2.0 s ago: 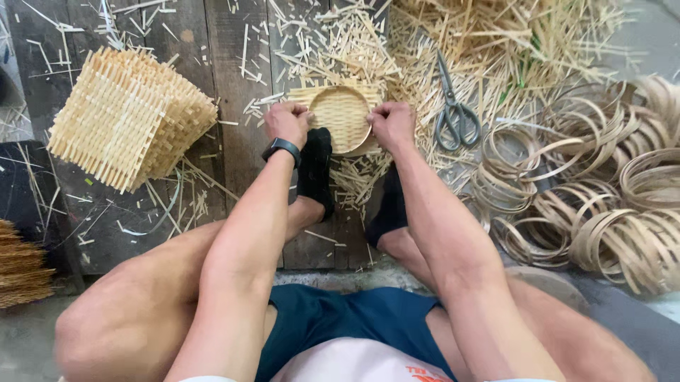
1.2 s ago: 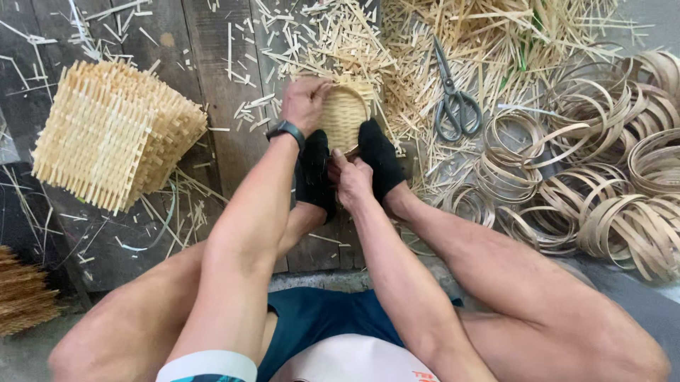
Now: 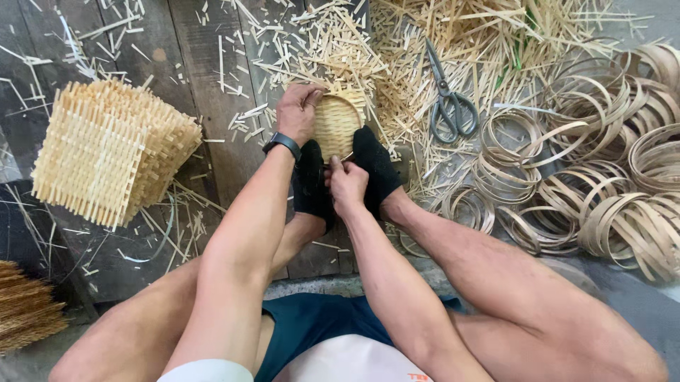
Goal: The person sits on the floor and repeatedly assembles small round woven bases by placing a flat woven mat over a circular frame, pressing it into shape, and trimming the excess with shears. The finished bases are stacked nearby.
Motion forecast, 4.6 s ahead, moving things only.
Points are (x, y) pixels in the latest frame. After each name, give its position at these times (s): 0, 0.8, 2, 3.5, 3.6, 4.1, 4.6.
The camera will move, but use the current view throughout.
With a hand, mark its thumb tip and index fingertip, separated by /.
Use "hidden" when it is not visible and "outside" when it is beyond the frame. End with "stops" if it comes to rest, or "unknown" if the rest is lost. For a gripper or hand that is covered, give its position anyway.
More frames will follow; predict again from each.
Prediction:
woven bamboo mat: (335, 124) (327, 119) (324, 126) (312, 95) (317, 87) (330, 99) (336, 98)
bamboo ring: (331, 128) (325, 119) (325, 123) (314, 100) (317, 91) (333, 104) (339, 102)
metal shears: (447, 99) (447, 99) (447, 99) (435, 94) (436, 100) (379, 106) (383, 101)
round wooden mold with block base: hidden hidden hidden (317, 97) (320, 92) (336, 106) (340, 105)
left hand: (320, 93)/(320, 89) (312, 93)/(315, 86) (287, 105)/(281, 107) (338, 110)/(321, 73) (337, 116)/(329, 78) (352, 126)/(318, 88) (342, 128)/(335, 81)
right hand: (333, 157)/(329, 168) (332, 90)/(328, 84) (306, 87)/(317, 89) (432, 125)/(441, 115) (423, 130)/(436, 122) (395, 122)/(409, 104) (402, 110)/(414, 100)

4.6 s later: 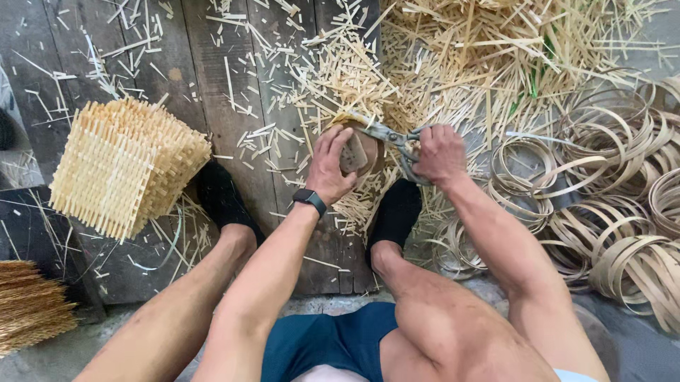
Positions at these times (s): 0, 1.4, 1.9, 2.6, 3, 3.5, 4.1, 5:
bamboo ring: (352, 147) (352, 151) (353, 148) (354, 150) (356, 150) (358, 158) (356, 161) (353, 154)
metal shears: (398, 141) (406, 143) (406, 140) (402, 141) (404, 142) (404, 145) (458, 121) (454, 125)
left hand: (354, 171)/(349, 129) (361, 177)/(344, 137) (362, 176)/(333, 133) (360, 177)/(353, 127) (357, 166)/(345, 133) (349, 176)/(365, 143) (338, 134)/(335, 131) (332, 169)/(336, 169)
right hand: (417, 151)/(430, 142) (433, 148)/(439, 142) (430, 146)/(438, 141) (420, 152)/(438, 141) (419, 158)/(436, 140) (423, 157)/(442, 143) (433, 152)/(445, 134) (377, 166)/(377, 170)

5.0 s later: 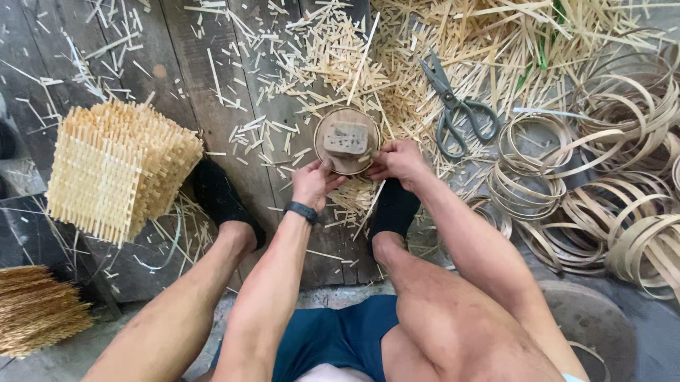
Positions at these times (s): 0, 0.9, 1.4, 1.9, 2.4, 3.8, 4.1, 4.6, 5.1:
woven bamboo mat: hidden hidden (177, 14) outside hidden hidden hidden hidden hidden
bamboo ring: (346, 141) (348, 150) (177, 14) outside hidden hidden hidden hidden hidden
round wooden mold with block base: (346, 141) (358, 154) (388, 144) (351, 151) (334, 140) (329, 141) (329, 141) (329, 141) hidden
woven bamboo mat: (98, 183) (98, 183) (98, 183) (98, 183) (98, 183) (112, 172) (107, 173) outside (331, 145)
left hand: (328, 158)/(332, 157) (336, 132)/(341, 124) (125, 42)/(163, 25) (332, 137)/(344, 139) (187, 149)/(104, 113) (176, 195)/(111, 159) (166, 191)/(112, 161) outside (323, 205)/(338, 181)
right hand: (373, 152)/(374, 156) (361, 146)/(355, 152) (418, 140)/(390, 146) (376, 134)/(350, 138) (370, 148)/(366, 152) (375, 152)/(371, 155) (374, 151)/(370, 155) (375, 150)/(371, 155) (382, 132)/(373, 141)

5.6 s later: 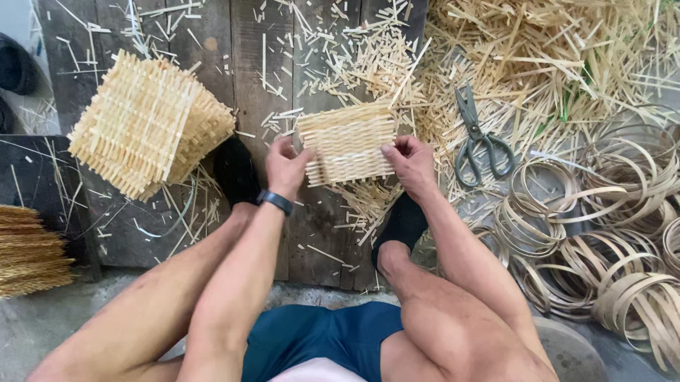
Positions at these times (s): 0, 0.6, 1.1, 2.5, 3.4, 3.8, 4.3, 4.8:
woven bamboo mat: (347, 143) (356, 142) (351, 141) (356, 165) stops
bamboo ring: hidden hidden hidden (652, 225) (406, 281) (401, 276) (375, 202) (371, 188)
left hand: (314, 151)/(299, 138) (321, 143)/(309, 132) (348, 179)/(343, 177) (406, 234)/(404, 238) (376, 169)/(384, 213) (352, 159)/(360, 213) (325, 138)/(337, 162) (332, 130)/(338, 153)
right hand: (386, 150)/(389, 147) (380, 153)/(386, 152) (380, 151)/(387, 149) (594, 216)/(600, 214) (400, 238)/(400, 230) (372, 219)/(372, 213) (435, 157)/(414, 181) (430, 147)/(427, 185)

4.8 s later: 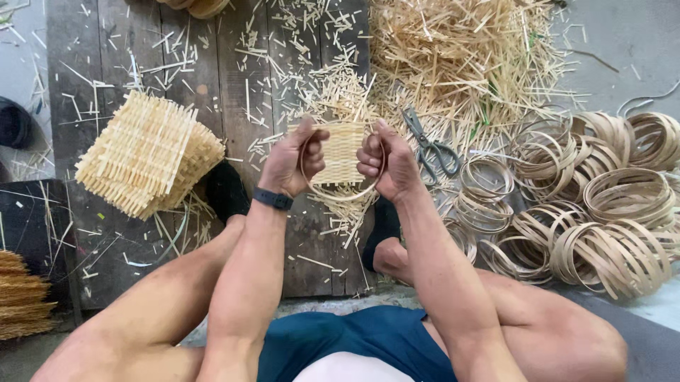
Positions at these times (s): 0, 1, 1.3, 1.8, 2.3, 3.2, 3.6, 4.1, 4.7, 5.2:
bamboo ring: (342, 161) (328, 158) (330, 155) (329, 157) (332, 158) (328, 163) (330, 163) (331, 158) stops
left hand: (307, 122)/(313, 139) (302, 156)/(299, 151) (303, 153)/(297, 149) (301, 153)/(297, 152) (314, 139)/(313, 128) (331, 130)/(326, 130) (328, 127)/(325, 129) (331, 128)/(330, 127) (326, 127)/(328, 125) (325, 125)/(326, 126)
right hand: (380, 122)/(382, 151) (355, 152)/(358, 146) (356, 152)/(359, 146) (356, 152)/(358, 149) (357, 155)/(360, 152) (330, 191)/(336, 182) (331, 189)/(335, 183) (329, 184)/(323, 190) (328, 183)/(326, 186) (353, 137)/(359, 140)

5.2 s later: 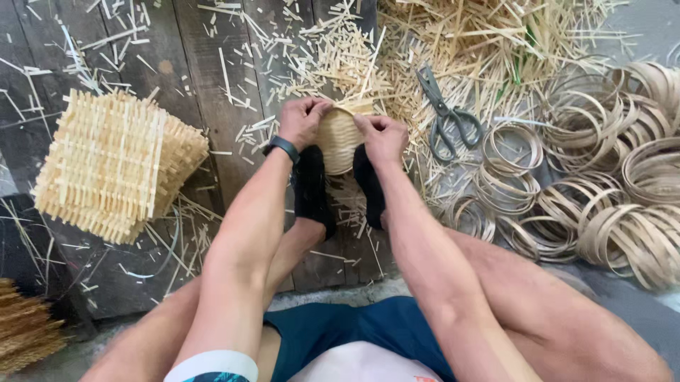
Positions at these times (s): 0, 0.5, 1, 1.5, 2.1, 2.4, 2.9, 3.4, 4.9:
metal shears: (445, 114) (445, 114) (445, 114) (427, 109) (398, 130) (406, 123) (400, 121) stops
round wooden mold with block base: hidden hidden (336, 139) (335, 124) (352, 128) (354, 130) (358, 132) (357, 128) (346, 131)
woven bamboo mat: (339, 138) (334, 140) (336, 139) (332, 120) (349, 123) (352, 125) (354, 126) (354, 125) hidden
bamboo ring: (337, 140) (332, 141) (336, 142) (334, 123) (350, 126) (353, 128) (355, 129) (356, 128) (345, 131)
left hand: (326, 104)/(328, 104) (334, 117)/(327, 104) (334, 176)/(339, 168) (351, 141)/(341, 108) (367, 143)/(336, 109) (369, 148)/(341, 111) (360, 158)/(363, 109) (360, 147)/(345, 105) (359, 146)/(343, 110)
right hand: (361, 117)/(368, 120) (392, 104)/(385, 111) (462, 120)/(467, 118) (433, 139)/(446, 121) (408, 146)/(427, 130) (421, 129)/(434, 120) (416, 129)/(432, 117) (418, 128)/(429, 118) (414, 126)/(422, 120)

